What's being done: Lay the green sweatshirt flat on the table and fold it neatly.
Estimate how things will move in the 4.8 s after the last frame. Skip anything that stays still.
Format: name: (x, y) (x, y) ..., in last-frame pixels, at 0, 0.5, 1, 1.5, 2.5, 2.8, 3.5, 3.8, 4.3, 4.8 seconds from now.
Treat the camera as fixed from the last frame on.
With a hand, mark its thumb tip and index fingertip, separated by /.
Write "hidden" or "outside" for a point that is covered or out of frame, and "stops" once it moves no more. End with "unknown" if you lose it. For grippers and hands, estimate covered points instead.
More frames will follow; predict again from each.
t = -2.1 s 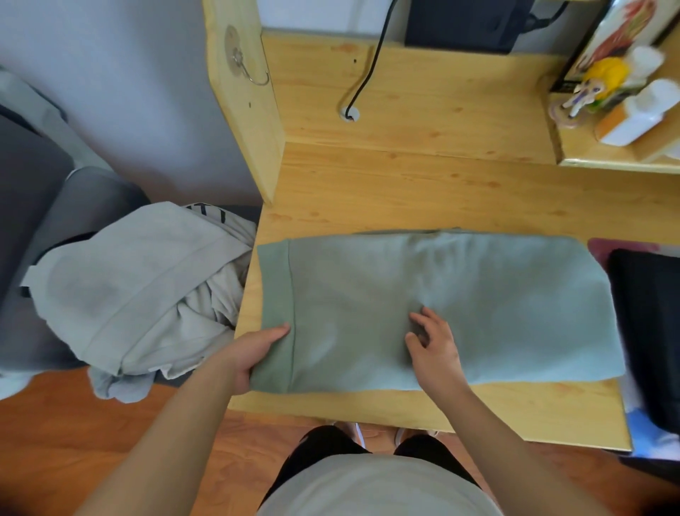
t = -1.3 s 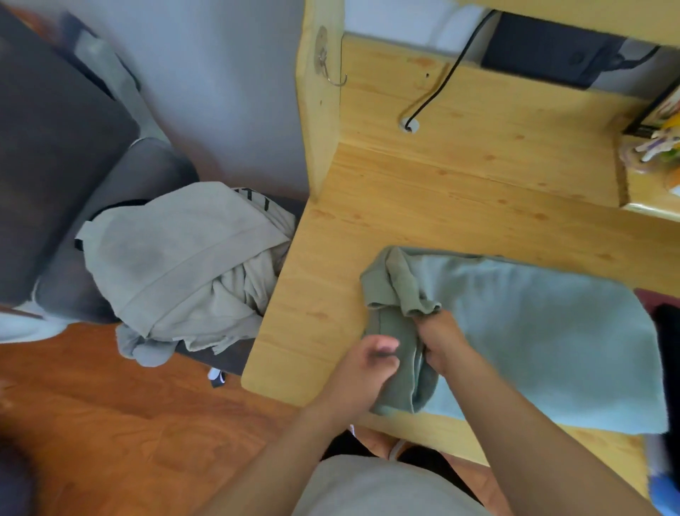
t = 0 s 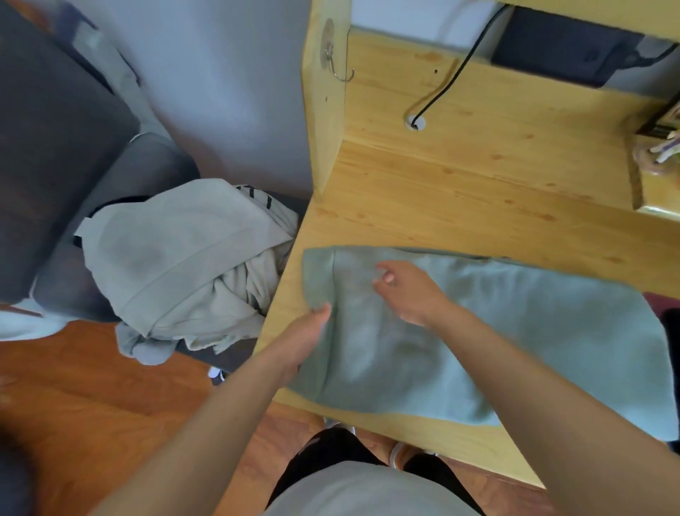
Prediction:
green sweatshirt: (489, 335) (456, 364) (446, 367) (449, 350) (434, 355) (457, 334) (468, 337) (465, 333) (583, 326) (559, 351)
left hand: (333, 301)/(343, 312) (368, 369)/(366, 344) (339, 378)/(330, 370) (331, 382)/(324, 370) (298, 376)/(292, 391) (353, 353)/(345, 315) (316, 355)/(278, 347) (317, 332)/(322, 319) (663, 378)/(638, 313) (523, 432)/(487, 363)
right hand: (375, 280)/(377, 266) (318, 268)/(340, 276) (337, 274)/(326, 283) (328, 246)/(331, 245) (330, 252)/(339, 244) (365, 279)/(373, 249) (429, 333)/(438, 310) (438, 351)/(447, 325) (654, 359)/(606, 346) (609, 364)/(608, 366)

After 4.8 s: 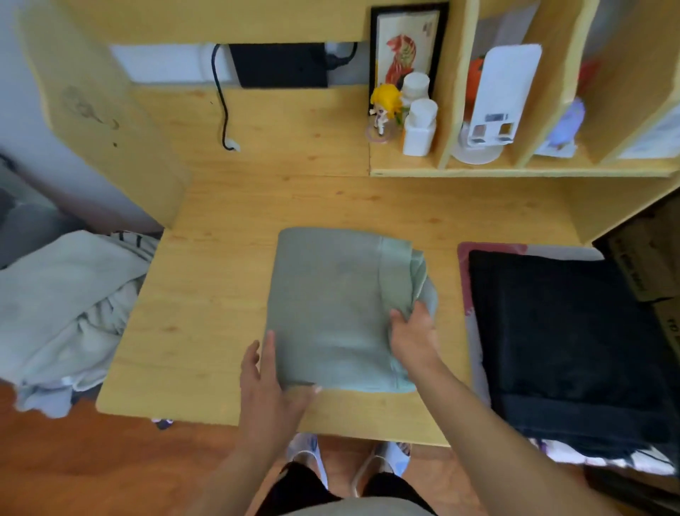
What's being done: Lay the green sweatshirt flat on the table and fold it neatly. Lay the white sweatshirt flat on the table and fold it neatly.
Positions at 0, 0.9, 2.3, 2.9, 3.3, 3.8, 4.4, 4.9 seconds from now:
green sweatshirt: (345, 309) (338, 317) (256, 333) (267, 360) (557, 333) (577, 343) (563, 344) (534, 329)
left hand: (316, 387)/(273, 332) (341, 337)/(333, 306) (176, 327)/(200, 332) (211, 378)/(233, 376) (518, 388)/(513, 341) (536, 386)/(501, 334) (551, 336)/(532, 299) (277, 449)/(281, 429)
right hand: (395, 311)/(402, 313) (359, 288)/(373, 258) (181, 365)/(199, 334) (296, 390)/(299, 388) outside/(674, 378) outside (594, 317)/(606, 287) (322, 353)/(313, 322)

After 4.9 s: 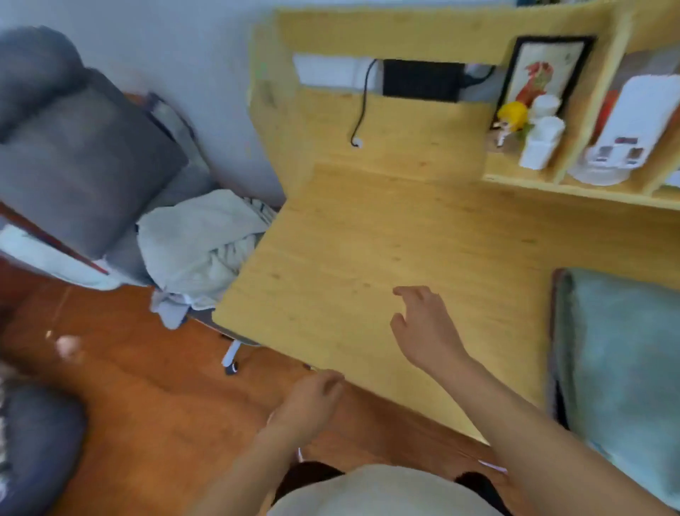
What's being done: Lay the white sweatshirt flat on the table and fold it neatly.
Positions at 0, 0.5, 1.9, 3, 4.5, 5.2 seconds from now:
white hooded sweatshirt: (202, 247) (202, 247) (335, 179) (345, 261) (365, 132) (336, 303)
left hand: (341, 382)/(345, 372) (151, 272)/(148, 279) outside outside/(285, 58) outside (166, 328)/(169, 322)
right hand: (401, 311)/(397, 286) (199, 269)/(210, 253) (362, 45)/(375, 43) (386, 162)/(435, 161) unknown

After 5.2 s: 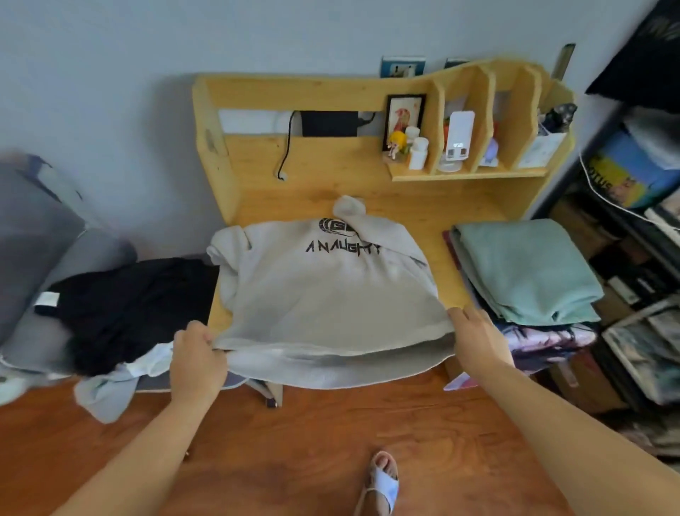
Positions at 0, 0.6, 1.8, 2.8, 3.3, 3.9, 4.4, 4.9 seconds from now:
white hooded sweatshirt: (331, 293) (327, 300) (332, 278) (335, 276) (338, 270) (327, 284) (332, 260) (337, 266)
left hand: (206, 354)/(211, 345) (185, 396)/(188, 383) (236, 348)/(243, 346) (292, 285)/(292, 286) (305, 295)/(307, 291) (300, 309)/(300, 276) (302, 293)/(300, 284) (355, 267)/(355, 261)
right hand: (461, 348)/(457, 321) (473, 374)/(477, 376) (453, 335)/(443, 321) (405, 258)/(401, 249) (392, 235)/(376, 226) (358, 227)/(378, 232) (477, 170)/(472, 172) (542, 243)/(547, 257)

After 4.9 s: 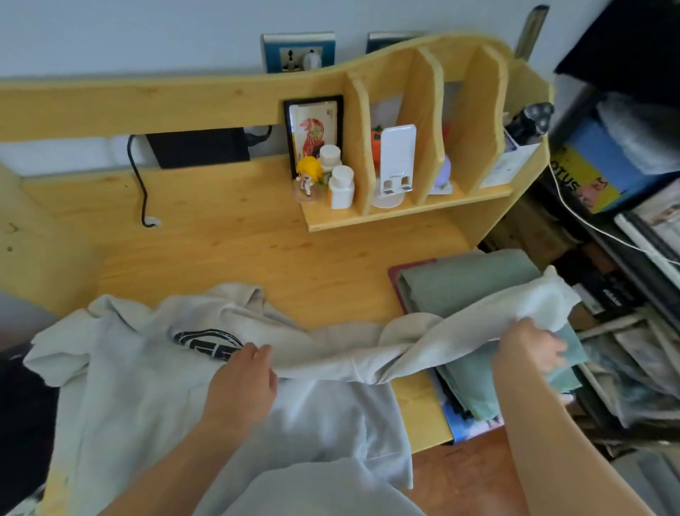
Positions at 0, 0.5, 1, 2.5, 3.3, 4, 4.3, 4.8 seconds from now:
white hooded sweatshirt: (234, 394) (240, 395) (259, 398) (252, 386) (217, 376) (247, 386) (236, 348) (270, 355)
left hand: (266, 379)/(264, 370) (321, 326)/(324, 313) (345, 324)/(332, 333) (163, 332)/(151, 316) (139, 354)/(150, 340) (205, 335)/(205, 342) (182, 243)/(179, 223) (228, 402)/(225, 368)
right hand: (518, 319)/(522, 330) (514, 310)/(518, 301) (541, 300)/(565, 314) (283, 299)/(281, 290) (272, 336)/(244, 326) (266, 291)/(275, 285) (239, 222)/(248, 201) (349, 302)/(354, 275)

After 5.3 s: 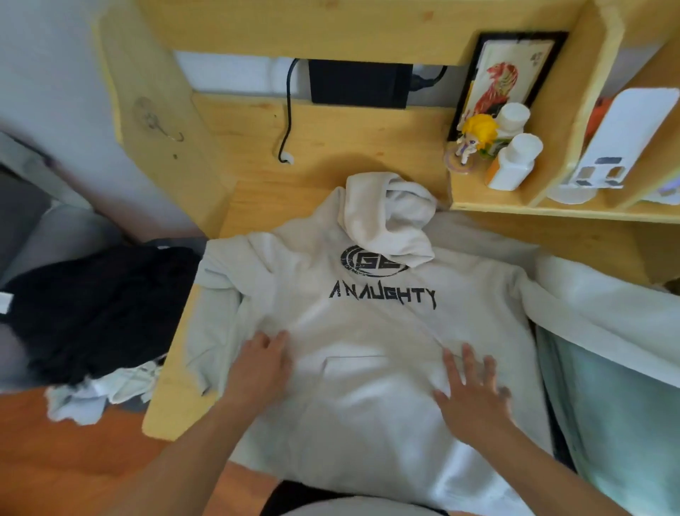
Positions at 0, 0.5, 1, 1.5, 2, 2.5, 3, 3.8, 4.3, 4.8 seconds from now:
white hooded sweatshirt: (377, 346) (362, 351) (320, 364) (355, 356) (364, 350) (351, 345) (341, 342) (363, 356) (359, 355) (352, 350)
left hand: (289, 355)/(281, 338) (95, 356)/(92, 354) outside (112, 464)/(121, 423) (270, 297)/(271, 270) (279, 336)/(279, 301) (281, 375)/(289, 339) (350, 325)/(355, 325) (331, 369)/(325, 369) (325, 293)/(325, 299)
right hand: (440, 388)/(452, 350) (294, 399)/(298, 354) (309, 388)/(312, 341) (315, 388)/(314, 340) (375, 370)/(399, 332) (380, 284)/(396, 265) (415, 176)/(416, 202) (396, 330)/(392, 326) (384, 357)/(389, 365) (429, 358)/(440, 353)

